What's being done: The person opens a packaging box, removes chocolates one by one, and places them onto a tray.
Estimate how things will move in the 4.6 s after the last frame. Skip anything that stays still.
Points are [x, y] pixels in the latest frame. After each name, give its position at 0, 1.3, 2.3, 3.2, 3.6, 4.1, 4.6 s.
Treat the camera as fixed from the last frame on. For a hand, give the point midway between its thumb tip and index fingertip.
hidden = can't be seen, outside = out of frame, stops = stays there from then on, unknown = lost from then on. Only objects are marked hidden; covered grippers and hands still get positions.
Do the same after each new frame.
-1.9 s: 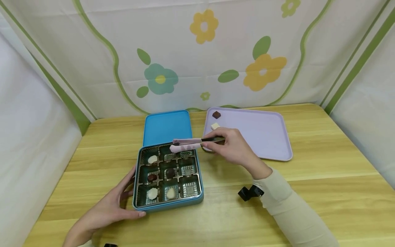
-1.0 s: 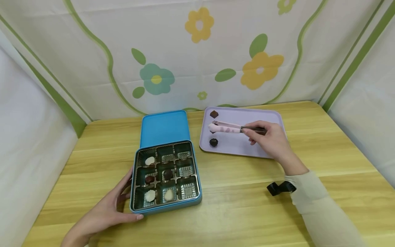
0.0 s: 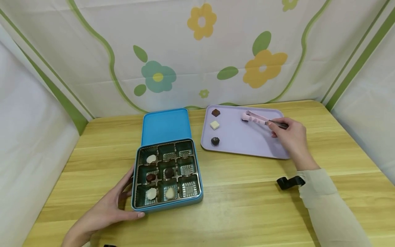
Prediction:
pink-tipped metal tongs: [263, 120] [262, 120] [261, 120] [224, 134] [209, 146] [196, 156] [191, 160]
right hand: [270, 122] [271, 121] [269, 121] [233, 135] [218, 149] [204, 157] [197, 161]

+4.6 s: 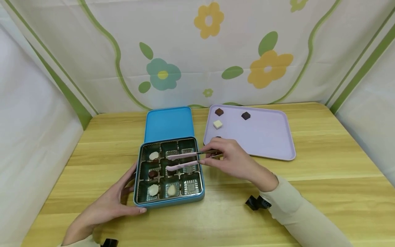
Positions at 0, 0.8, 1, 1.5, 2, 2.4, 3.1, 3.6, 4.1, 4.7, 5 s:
pink-tipped metal tongs: [194, 158] [178, 161] [181, 160] [192, 153] [193, 153] [191, 157] [182, 161] [184, 160] [197, 153] [220, 144] [246, 136]
dark round chocolate: [171, 172] [171, 172] [171, 172] [171, 172] [171, 172] [171, 172] [171, 172] [167, 166] [175, 155] [194, 142] [222, 131]
right hand: [200, 159] [179, 162] [184, 161] [199, 154] [200, 154] [198, 158] [186, 162] [189, 160] [205, 153] [230, 145] [256, 137]

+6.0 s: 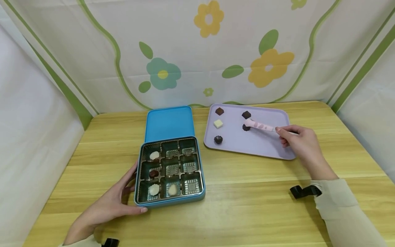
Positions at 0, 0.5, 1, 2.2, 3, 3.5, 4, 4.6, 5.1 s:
pink-tipped metal tongs: [270, 128] [270, 128] [263, 126] [207, 167] [183, 179] [180, 181] [183, 175] [183, 177] [191, 173]
right hand: [279, 130] [279, 129] [273, 129] [217, 169] [187, 180] [182, 182] [187, 175] [185, 176] [197, 171]

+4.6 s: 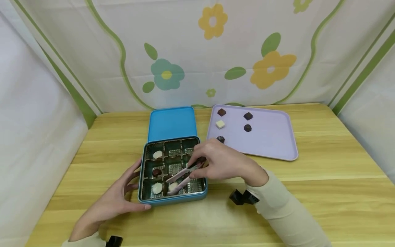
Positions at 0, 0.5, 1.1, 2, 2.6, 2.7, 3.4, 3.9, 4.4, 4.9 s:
pink-tipped metal tongs: [186, 175] [194, 171] [197, 166] [220, 153] [266, 141] [270, 142] [275, 144] [276, 142] [278, 138] [246, 141]
white heart-shaped chocolate: [173, 186] [173, 184] [173, 178] [192, 160] [236, 140] [240, 140] [248, 143] stops
right hand: [188, 174] [199, 170] [205, 164] [231, 151] [277, 143] [281, 144] [285, 146] [288, 144] [289, 141] [256, 141]

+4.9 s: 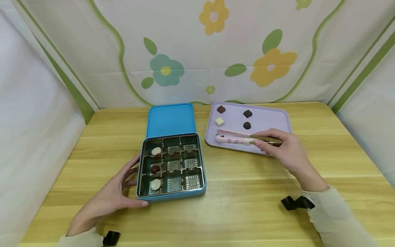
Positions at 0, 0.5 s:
pink-tipped metal tongs: [246, 139] [194, 138]
right hand: [255, 139] [202, 138]

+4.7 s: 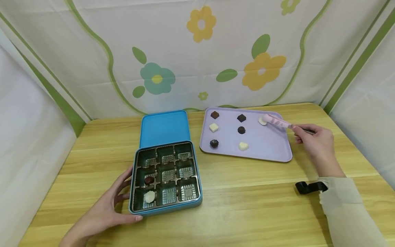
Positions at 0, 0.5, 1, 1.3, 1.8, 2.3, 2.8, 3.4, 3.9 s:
pink-tipped metal tongs: [286, 125] [291, 124] [291, 125] [289, 125] [291, 125] [291, 124] [290, 120] [236, 127] [189, 151]
right hand: [293, 126] [300, 126] [298, 128] [296, 128] [299, 127] [299, 126] [298, 122] [247, 129] [197, 152]

